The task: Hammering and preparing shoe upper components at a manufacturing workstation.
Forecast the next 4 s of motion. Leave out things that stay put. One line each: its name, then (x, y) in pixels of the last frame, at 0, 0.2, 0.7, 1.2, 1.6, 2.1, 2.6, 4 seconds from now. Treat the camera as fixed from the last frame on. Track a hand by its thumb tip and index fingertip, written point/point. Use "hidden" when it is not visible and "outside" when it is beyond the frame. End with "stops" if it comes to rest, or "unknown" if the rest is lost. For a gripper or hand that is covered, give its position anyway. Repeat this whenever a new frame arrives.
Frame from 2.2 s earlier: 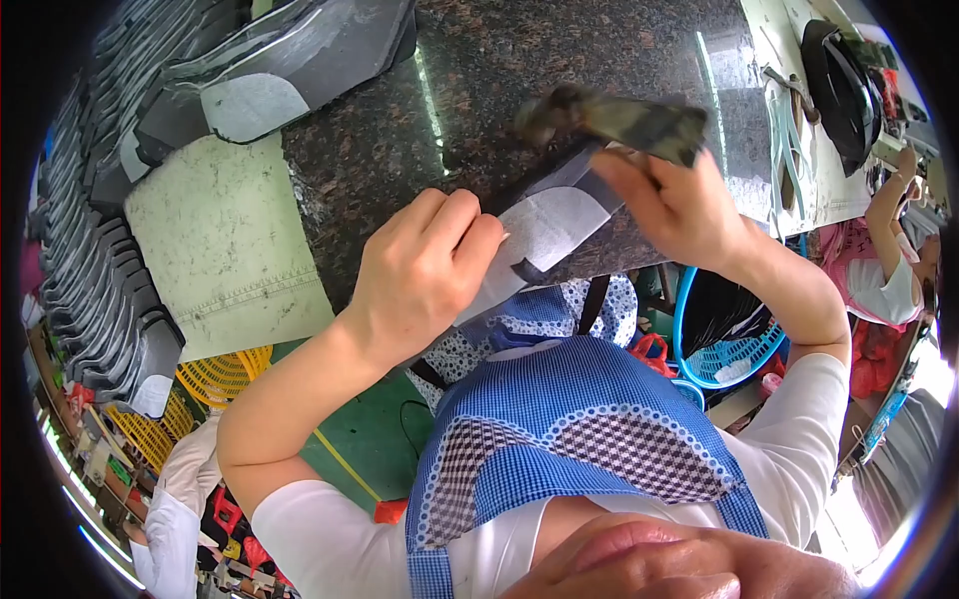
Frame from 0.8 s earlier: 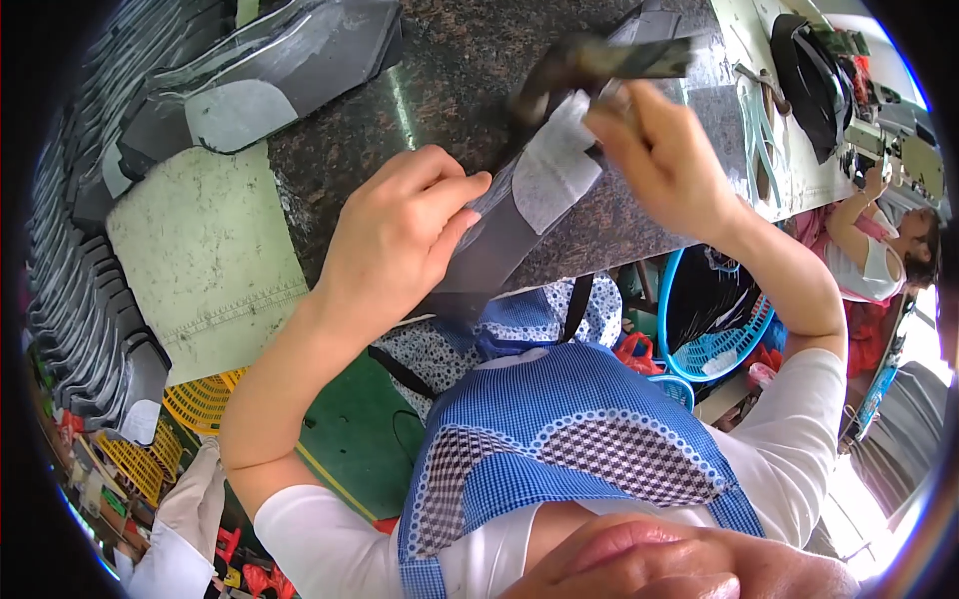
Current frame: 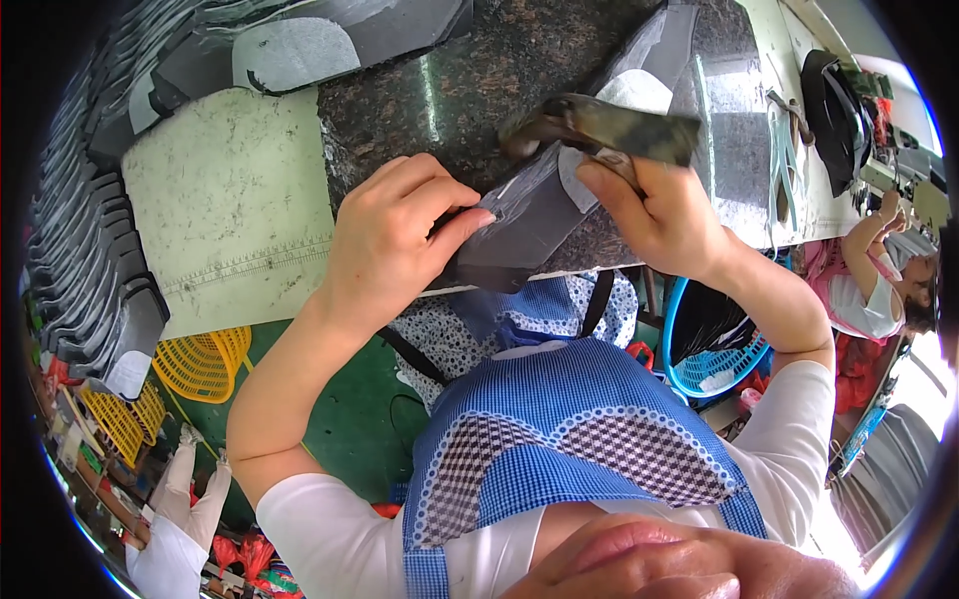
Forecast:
metal hammer with wooden handle: (614, 142) (597, 186) (766, 105) (739, 109) (733, 95) (585, 274) (580, 283) (715, 161)
grey shoe upper with white patch: (599, 157) (620, 134) (643, 113) hidden hidden hidden hidden hidden
grey shoe upper with white patch: (295, 51) (295, 51) (295, 51) (295, 51) (307, 71) (426, 240) (462, 203) (531, 249)
grey shoe upper with white patch: hidden hidden hidden hidden (332, 2) (423, 117) (412, 66) (196, 126)
left hand: (478, 219)/(470, 200) (483, 227)/(467, 217) (597, 180)/(617, 95) unknown
right hand: (586, 203)/(582, 190) (587, 237)/(573, 202) (755, 102)/(737, 124) (731, 109)/(712, 125) (728, 103)/(715, 117) (522, 181)/(522, 182) (549, 199)/(547, 201) (710, 187)/(712, 175)

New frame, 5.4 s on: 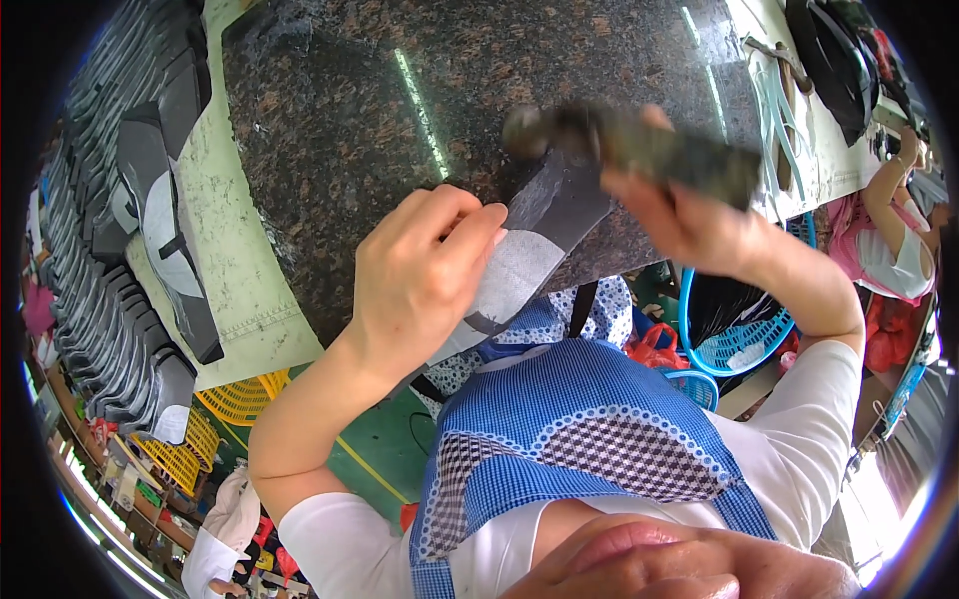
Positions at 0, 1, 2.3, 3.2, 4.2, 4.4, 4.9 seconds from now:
metal hammer with wooden handle: (637, 150) (595, 185) (597, 61) (536, 254) (668, 58) (719, 57) (707, 58)
grey shoe upper with white patch: (502, 282) (494, 247) (539, 178) (545, 138) (544, 144) (549, 132) hidden
left hand: (489, 234)/(497, 214) (458, 229)/(467, 197) (467, 226)/(463, 198) (441, 254)/(427, 240) (453, 251)/(433, 229) (555, 195)/(570, 99) unknown
right hand: (606, 211)/(595, 179) (592, 202)/(581, 174) (570, 156)/(571, 123) (535, 237)/(535, 208) (631, 108)/(632, 119) (707, 55)/(696, 81) (704, 59)/(687, 75)

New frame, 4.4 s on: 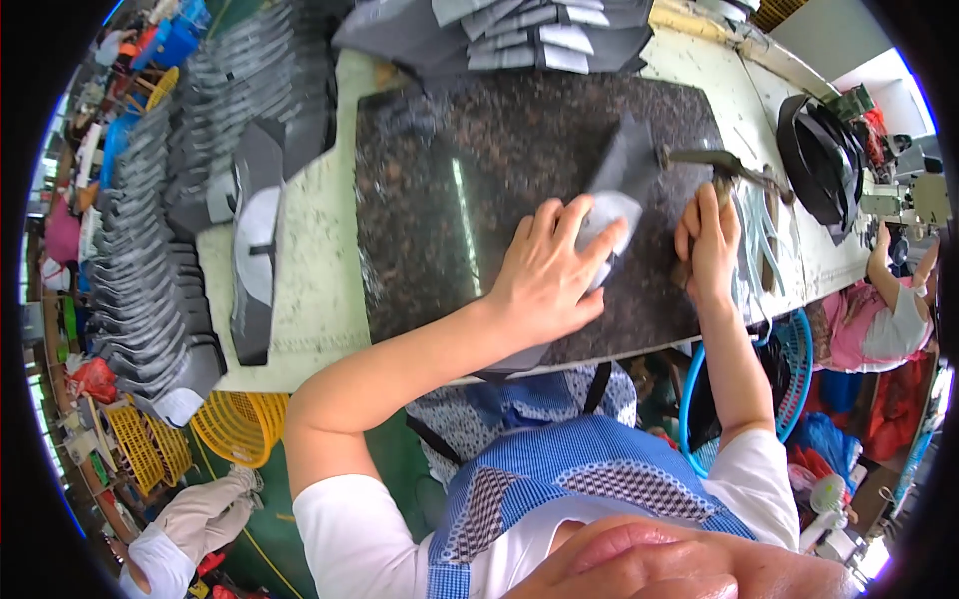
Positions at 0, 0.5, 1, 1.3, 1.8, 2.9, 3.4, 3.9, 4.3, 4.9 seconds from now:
metal hammer with wooden handle: (721, 186) (713, 188) (728, 192) (706, 178) (658, 191) (627, 214) (631, 272) (627, 284) (643, 251) (664, 249)
grey shoe upper with white patch: (596, 240) outside outside outside hidden hidden hidden hidden hidden hidden
grey shoe upper with white patch: (258, 244) (258, 244) (258, 244) (255, 252) (479, 340) (523, 347) (521, 355) (516, 354) (538, 331) (572, 330)
left hand: (594, 288)/(613, 218) (565, 17)/outside (519, 51)/outside (267, 222)/(241, 221) (540, 311)/(552, 262) (552, 271)/(558, 256) (537, 295)/(539, 283) (523, 305)/(526, 291) (530, 293)/(526, 265) (537, 321)/(563, 284)
right hand: (712, 185)/(703, 207) (710, 189)/(697, 202) (709, 194)/(702, 195) (697, 183)/(688, 182) (688, 173)/(648, 160) (627, 250)/(635, 229) (629, 297)/(622, 284) (607, 305)/(597, 280) (628, 271)/(633, 254) (639, 281)/(643, 265)

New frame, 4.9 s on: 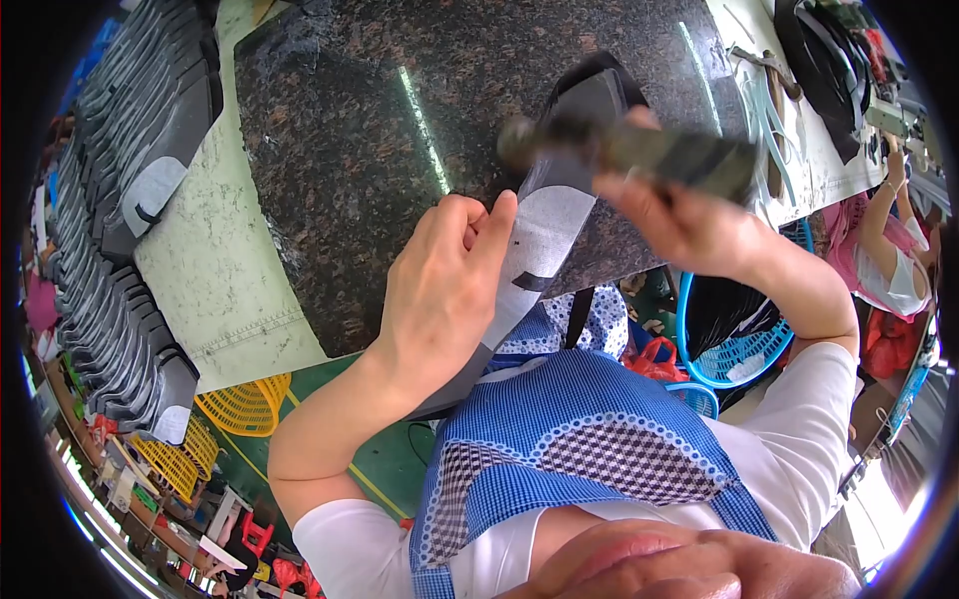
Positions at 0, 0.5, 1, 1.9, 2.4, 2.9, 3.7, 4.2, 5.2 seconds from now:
metal hammer with wooden handle: (637, 153) (605, 187) (588, 116) (603, 93) (577, 166) (544, 218) (728, 85) (728, 83) (710, 71)
grey shoe upper with white patch: (532, 255) (523, 265) (534, 235) (556, 175) (555, 146) (547, 147) hidden hidden hidden
overlapping stack of grey shoe uppers: (150, 93) (150, 93) (150, 93) (150, 93) (150, 93) (150, 93) (150, 93) (150, 93) (201, 178)
grey shoe upper with white patch: hidden hidden hidden hidden hidden hidden hidden (127, 209) (238, 285)
left hand: (485, 253)/(509, 205) (483, 257)/(486, 239) (489, 255)/(488, 239) (482, 232)/(486, 202) (451, 264)/(450, 232) (457, 268)/(434, 267) unknown
right hand: (604, 198)/(609, 176) (579, 226)/(595, 207) (584, 172)/(572, 142) (581, 135)/(582, 112) (560, 220)/(565, 210) (529, 272)/(519, 235) (721, 86)/(700, 100) (716, 84)/(698, 93) (686, 78)/(677, 78)

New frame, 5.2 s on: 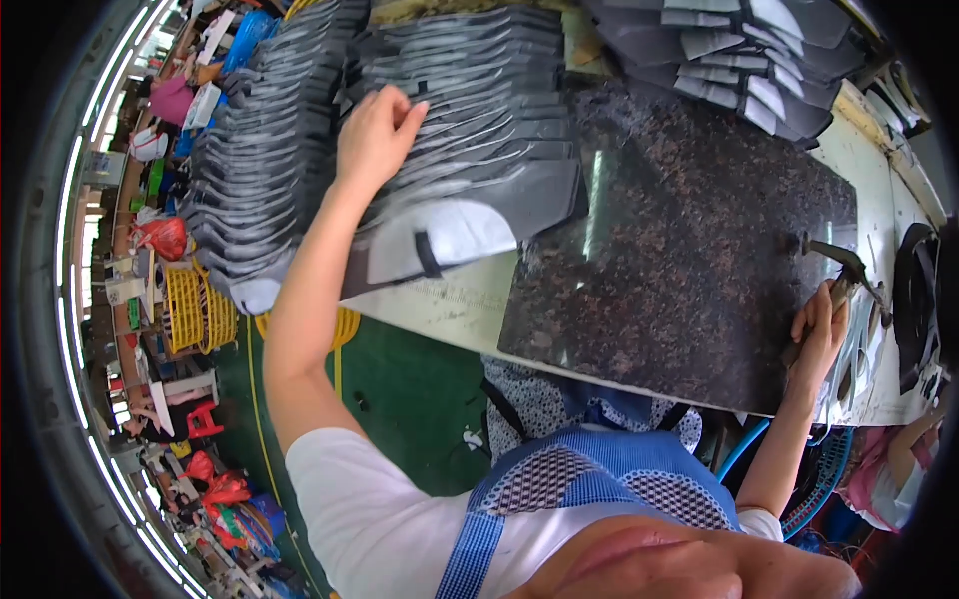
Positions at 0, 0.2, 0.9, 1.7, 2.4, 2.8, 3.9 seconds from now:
metal hammer with wooden handle: (841, 286) (846, 289) (839, 287) (654, 141) (660, 93) (850, 275) (773, 342)
overlapping stack of grey shoe uppers: (457, 135) (463, 107) stops
grey shoe upper with white patch: (442, 240) (458, 242) (486, 326) (575, 319) (514, 381) (641, 348) (676, 361)
grey shoe upper with white patch: hidden hidden (423, 254) (571, 229) (570, 193) (569, 173) (569, 173)
left hand: (425, 109)/(402, 115) (445, 162)/(424, 129) (477, 368)/(475, 331) (585, 301)/(582, 261) (562, 357)/(574, 315) (693, 311)/(708, 277) (685, 329)/(703, 315)
right hand: (825, 285)/(819, 282) (830, 287)/(824, 284) (825, 283)/(818, 283) (647, 214)/(670, 179) (644, 126)/(680, 108) (830, 282)/(819, 276) (763, 345)/(776, 332)

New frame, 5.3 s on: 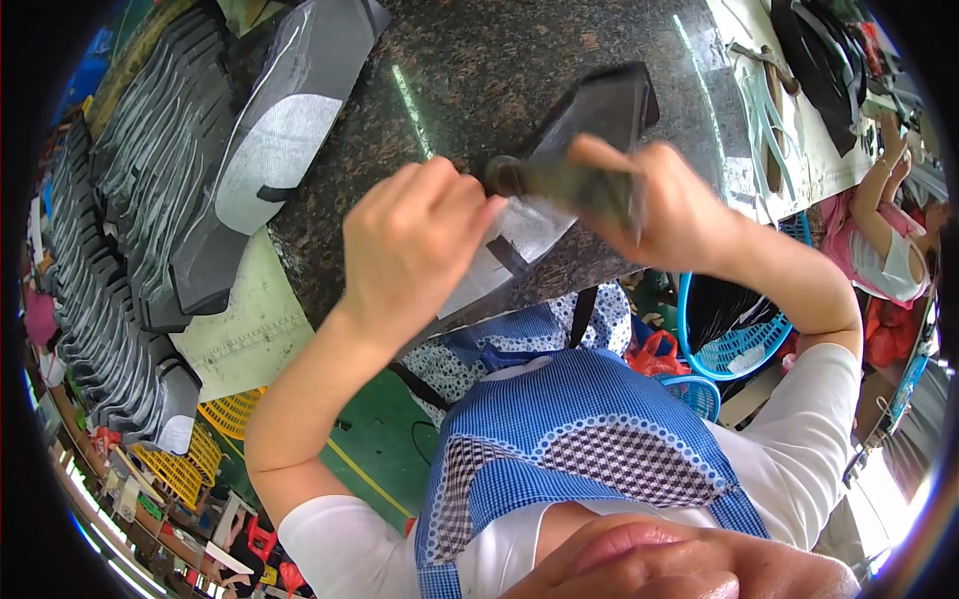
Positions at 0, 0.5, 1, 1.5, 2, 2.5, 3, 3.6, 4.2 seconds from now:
metal hammer with wooden handle: (577, 186) (580, 139) (565, 63) (527, 182) (524, 249) (520, 262) (488, 281) (716, 80) (700, 78)
grey shoe upper with white patch: (509, 243) (506, 248) (522, 187) (533, 172) (527, 166) (523, 166) (523, 166) hidden hidden
grey shoe upper with white patch: (274, 159) (274, 159) (274, 159) (274, 159) (274, 159) (274, 159) (274, 159) (272, 146) (270, 133)
left hand: (479, 212)/(470, 194) (454, 249)/(449, 236) (478, 222)/(461, 222) (452, 240)/(447, 230) (431, 269)/(424, 247) (417, 278)/(403, 265) (413, 286)/(407, 290) unknown
right hand: (582, 188)/(587, 164) (557, 189)/(557, 166) (555, 152)/(569, 134) (538, 207)/(557, 175) (525, 251)/(519, 222) (515, 275)/(497, 241) (511, 268)/(507, 250) (704, 78)/(691, 101) (686, 76)/(683, 98)

